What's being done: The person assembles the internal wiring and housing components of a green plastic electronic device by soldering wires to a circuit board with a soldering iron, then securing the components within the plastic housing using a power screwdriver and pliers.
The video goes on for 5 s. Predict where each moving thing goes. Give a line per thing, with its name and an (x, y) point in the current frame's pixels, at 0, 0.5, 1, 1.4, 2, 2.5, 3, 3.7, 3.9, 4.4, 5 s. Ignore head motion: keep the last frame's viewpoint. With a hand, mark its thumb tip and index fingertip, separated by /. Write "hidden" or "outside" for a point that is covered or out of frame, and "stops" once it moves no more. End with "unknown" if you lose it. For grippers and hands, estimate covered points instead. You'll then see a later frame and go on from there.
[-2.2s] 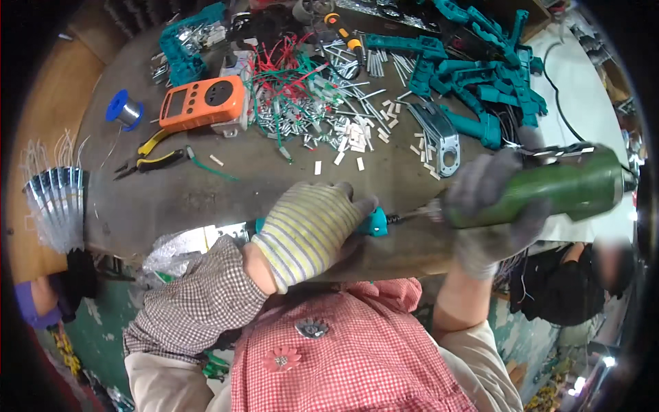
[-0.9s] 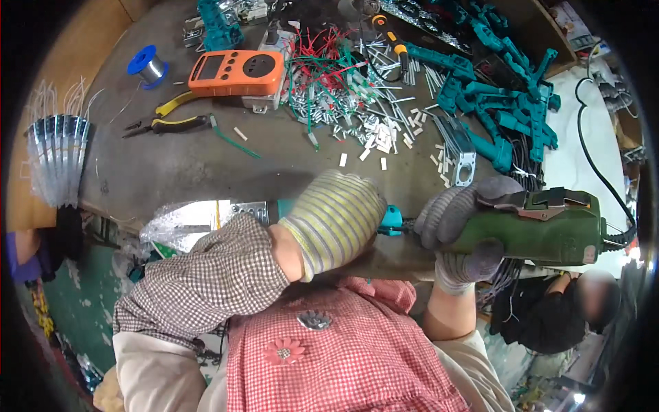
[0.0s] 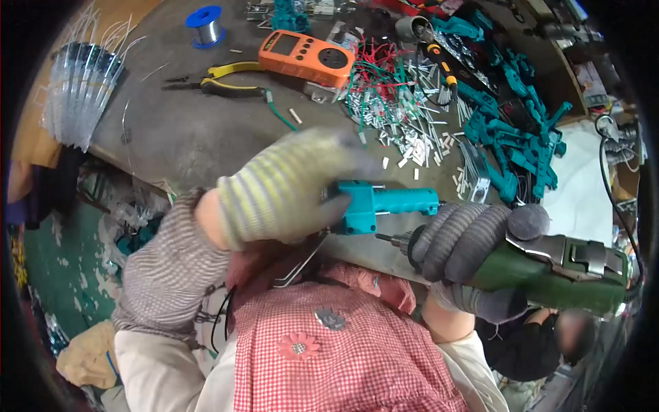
green electric screwdriver: (525, 270) (482, 247) (468, 258) (455, 254) (468, 143) (468, 165) (515, 226) (473, 246) (470, 244) (454, 239) (457, 235)
assembled teal electric scraper with cord: (352, 206) (352, 209) (358, 209) (360, 212) (355, 214) (353, 218) (373, 235) (357, 225) stops
left hand: (353, 199)/(382, 167) (322, 233)/(368, 200) (327, 235)/(369, 202) (328, 230)/(368, 206) (333, 228)/(367, 214) (333, 230)/(360, 218) (317, 246)/(350, 191) (305, 247)/(323, 186) (308, 248)/(323, 188) (314, 250)/(338, 181) (318, 252)/(332, 180)
right hand: (497, 329)/(520, 206) (462, 287)/(446, 231) (398, 311)/(419, 224) (446, 320)/(459, 182) (450, 174)/(421, 100) (427, 217)/(409, 119) (530, 319)/(517, 197) (522, 246)/(510, 227) (519, 241)/(507, 224) (498, 228)/(487, 218) (499, 222)/(491, 214)

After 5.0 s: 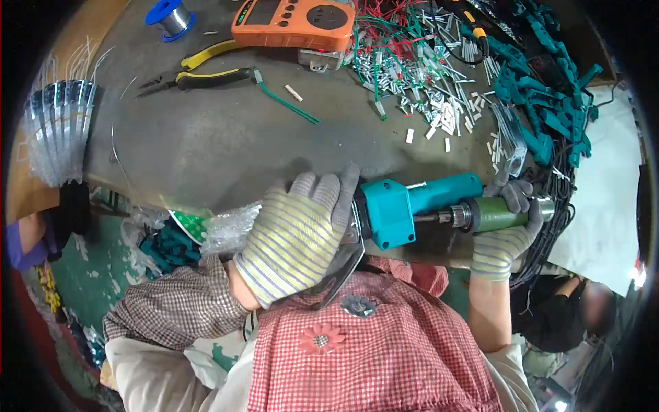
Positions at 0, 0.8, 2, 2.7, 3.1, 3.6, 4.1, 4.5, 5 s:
green electric screwdriver: (494, 214) (500, 219) (492, 197) (489, 190) (488, 191) (500, 229) (487, 230) (489, 240) (486, 243)
assembled teal electric scraper with cord: (387, 213) (372, 214) (370, 220) (378, 222) (378, 221) (365, 220) (362, 219) (368, 228) (369, 223)
left hand: (340, 247)/(348, 165) (316, 243)/(348, 163) (317, 245)/(337, 175) (324, 254)/(355, 172) (324, 251)/(355, 170) (322, 248)/(352, 171) (324, 245)/(355, 168) (313, 254)/(354, 170) (325, 249)/(361, 166)
right hand: (540, 202)/(531, 192) (560, 209)/(543, 187) (545, 192)/(535, 163) (529, 185)/(529, 164) (534, 184)/(532, 162) (560, 226)/(556, 195) (544, 226)/(546, 201) (540, 236)/(547, 208) (531, 245)/(540, 223)

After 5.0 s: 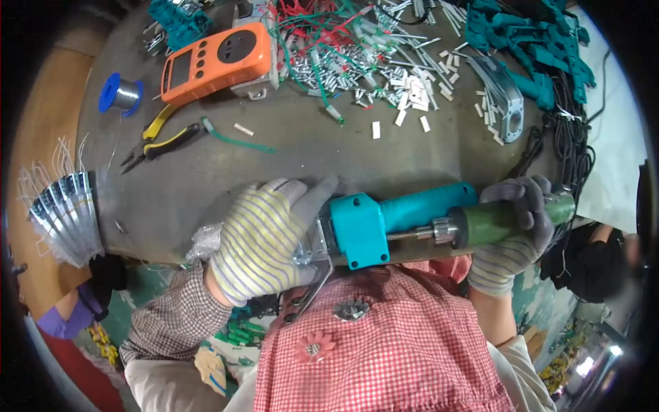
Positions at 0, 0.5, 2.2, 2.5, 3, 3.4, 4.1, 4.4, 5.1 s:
green electric screwdriver: (492, 221) (492, 219) (559, 156) stops
assembled teal electric scraper with cord: (358, 231) (359, 229) (343, 233) (342, 227) (340, 224) (346, 223) (352, 220) (307, 224) (396, 265)
gray pneumatic screwdriver with orange hose: hidden hidden hidden (603, 125) (494, 219) (490, 218) (499, 218) (563, 220) (588, 180)
left hand: (318, 268)/(328, 180) (311, 266)/(330, 180) (173, 249)/(160, 233) (276, 258)/(291, 201) (287, 263)/(295, 198) (300, 258)/(312, 190) (304, 257)/(314, 189) (271, 259)/(274, 206) (502, 202)/(529, 178)

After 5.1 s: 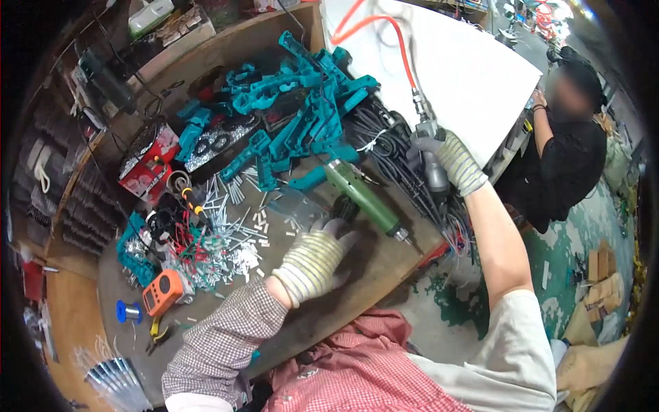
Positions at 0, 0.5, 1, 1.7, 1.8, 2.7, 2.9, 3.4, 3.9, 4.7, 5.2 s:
assembled teal electric scraper with cord: (253, 356) (253, 356) (253, 356) (253, 356) (253, 356) (208, 339) (186, 387) outside hidden hidden hidden
gray pneumatic screwdriver with orange hose: (432, 163) (425, 182) (458, 178) (411, 149) (407, 144) hidden hidden hidden hidden hidden hidden
metal heating blade with white wires: hidden hidden hidden hidden hidden hidden hidden hidden hidden (107, 386) (237, 358)
left hand: (347, 270)/(356, 236) (371, 218)/(384, 192) (413, 154)/(399, 149) (321, 307)/(323, 270) (251, 334)/(250, 301) (208, 389)/(161, 360) outside/(172, 399) outside outside (111, 386)/(102, 395) (244, 380)/(217, 349)
right hand: (421, 141)/(420, 138) (417, 160)/(406, 153) (442, 158)/(437, 147) (408, 138)/(414, 125) (403, 131)/(405, 115) (312, 194)/(303, 178) (240, 173)/(235, 149) outside/(202, 411) (241, 359)/(236, 355) (266, 291)/(265, 279) (280, 215)/(291, 195)

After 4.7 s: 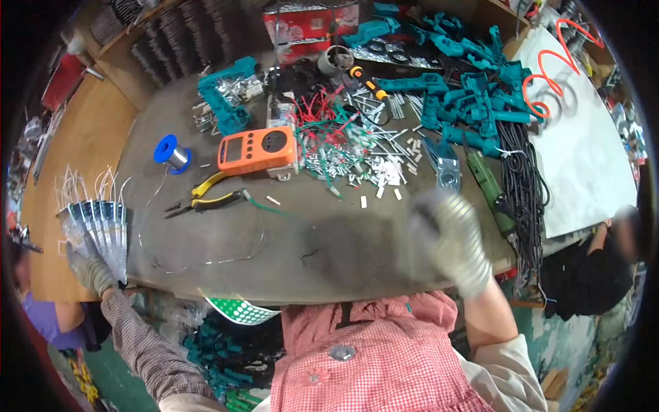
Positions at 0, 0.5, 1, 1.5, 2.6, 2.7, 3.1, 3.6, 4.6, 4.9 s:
metal heating blade with white wires: (82, 235) (308, 275) (287, 274) (283, 274) (280, 277) (283, 277) (283, 275) (277, 279) (271, 279) (271, 279)
bent metal stand bracket: hidden (448, 169) (406, 228) (347, 230) (322, 224) (320, 221) (315, 209) (305, 220) (352, 247) hidden
black plastic spacer ring: hidden hidden hidden hidden hidden (425, 193) (424, 239) (402, 247) (355, 264) (355, 264)
teal plastic handle housing: (417, 84) (417, 84) (417, 84) (417, 84) (417, 84) (417, 84) (417, 84) (417, 84) (451, 123) (318, 173)
left hand: (87, 237)/(69, 244) (294, 303)/(293, 254) (365, 277)/(368, 265) (372, 289)/(367, 260) (366, 289)/(369, 252) (367, 286)/(370, 256) (371, 270)/(374, 262) (366, 277)/(367, 262) (375, 266)/(367, 224) (348, 234)/(326, 186)
right hand: (413, 217)/(420, 204) (444, 155)/(463, 147) (412, 231)/(410, 222) (375, 250)/(364, 240) (423, 135)/(432, 131) (426, 198)/(432, 191) (418, 262)/(421, 229) (403, 178)/(389, 158) (444, 151)/(433, 112) (402, 145)/(391, 136)

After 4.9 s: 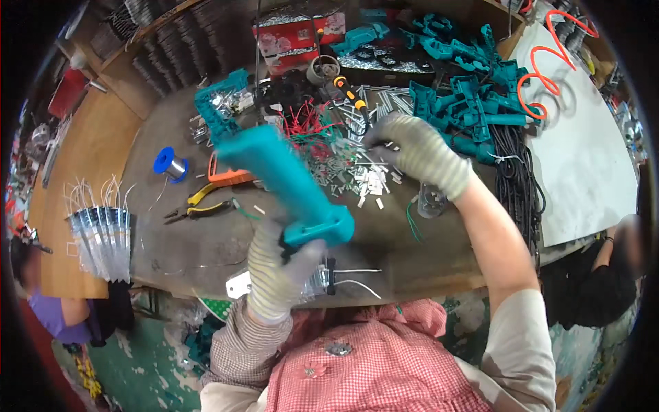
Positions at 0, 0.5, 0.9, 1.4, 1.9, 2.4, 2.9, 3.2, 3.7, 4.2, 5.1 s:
green electric screwdriver: (480, 203) (480, 203) (480, 203) (480, 203) (480, 203) (480, 203) (480, 203) (480, 203) (480, 203) (480, 203) (511, 134)
teal plastic handle housing: (290, 188) (267, 203) (312, 180) (319, 182) (332, 196) (320, 176) (335, 185) (323, 177) (385, 267) (367, 262) (374, 260)
long silver screw: hidden hidden hidden hidden hidden (351, 203) (350, 208) (357, 233) (366, 265) (372, 288) (369, 285)
long silver screw: hidden hidden hidden hidden (329, 220) (310, 223) (316, 233) (316, 228) hidden hidden hidden
left hand: (319, 246)/(301, 200) (269, 251)/(288, 213) (304, 244)/(269, 192) (314, 243)/(273, 189) (321, 242)/(292, 180) (320, 240)/(285, 184) (319, 245)/(285, 192) (324, 247)/(283, 189) (340, 291)/(343, 216) (336, 301)/(345, 233) (334, 297)/(344, 236)
right hand: (384, 156)/(374, 147) (390, 168)/(389, 166) (385, 177)/(385, 170) (387, 181)/(385, 163) (357, 230)/(355, 218) (358, 207)/(361, 181) (371, 199)/(370, 162) (351, 231)/(354, 209) (404, 278)/(388, 262) (391, 269)/(376, 255) (505, 140)/(518, 115)

